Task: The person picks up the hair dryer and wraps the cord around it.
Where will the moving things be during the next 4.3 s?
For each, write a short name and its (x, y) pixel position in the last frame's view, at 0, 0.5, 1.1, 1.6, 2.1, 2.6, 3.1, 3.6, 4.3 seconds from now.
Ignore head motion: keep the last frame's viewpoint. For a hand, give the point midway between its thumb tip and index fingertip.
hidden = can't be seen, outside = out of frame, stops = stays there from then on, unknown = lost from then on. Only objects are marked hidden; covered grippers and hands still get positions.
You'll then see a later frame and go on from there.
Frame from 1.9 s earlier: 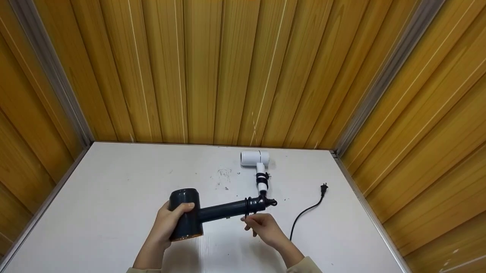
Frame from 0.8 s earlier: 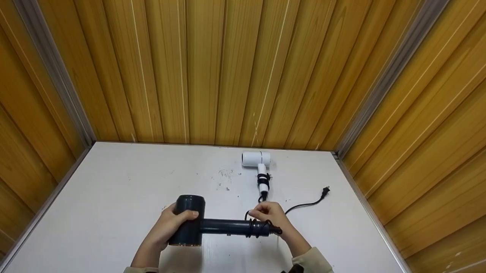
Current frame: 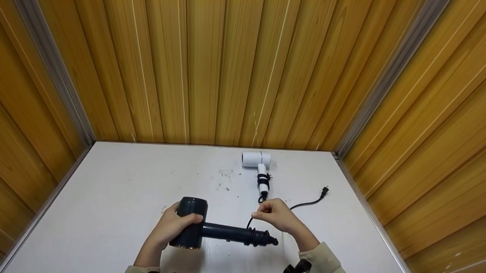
black hair dryer with cord: (210, 230) (208, 226) (203, 219) (199, 214) (199, 211) (198, 209) (199, 209) (202, 212) (204, 216)
left hand: (201, 212) (198, 209) (187, 206) (183, 204) (182, 203) (181, 202) (183, 203) (185, 204) (190, 206)
right hand: (259, 220) (260, 221) (265, 220) (267, 231) (265, 240) (264, 241) (261, 241) (260, 237) (259, 231)

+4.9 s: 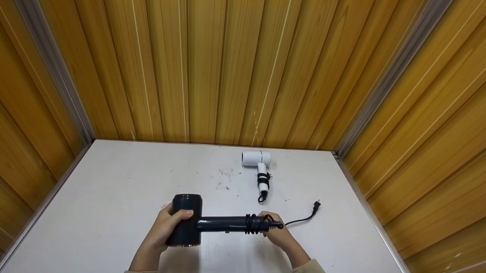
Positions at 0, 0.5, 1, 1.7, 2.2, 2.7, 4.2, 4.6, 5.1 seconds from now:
black hair dryer with cord: (208, 224) (208, 230) (211, 235) (211, 234) (208, 232) (206, 223) (201, 213) stops
left hand: (195, 209) (199, 213) (201, 215) (200, 215) (197, 213) (191, 209) (183, 204) stops
right hand: (260, 226) (262, 219) (262, 219) (260, 221) (258, 222) (257, 224) (252, 233) (250, 232) (250, 229)

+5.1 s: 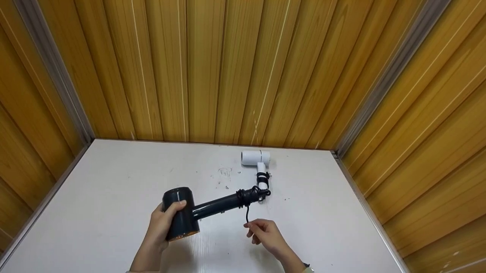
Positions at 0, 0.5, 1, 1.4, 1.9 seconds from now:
black hair dryer with cord: (201, 211) (204, 215) (204, 225) (207, 231) (207, 227)
left hand: (186, 203) (190, 205) (192, 210) stops
right hand: (250, 228) (252, 219) (256, 209) (255, 211) (252, 214)

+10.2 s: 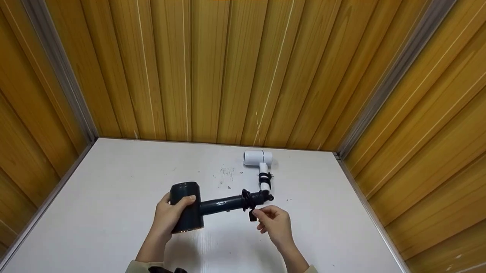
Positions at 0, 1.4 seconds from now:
left hand: (192, 196) (214, 187)
right hand: (259, 212) (237, 241)

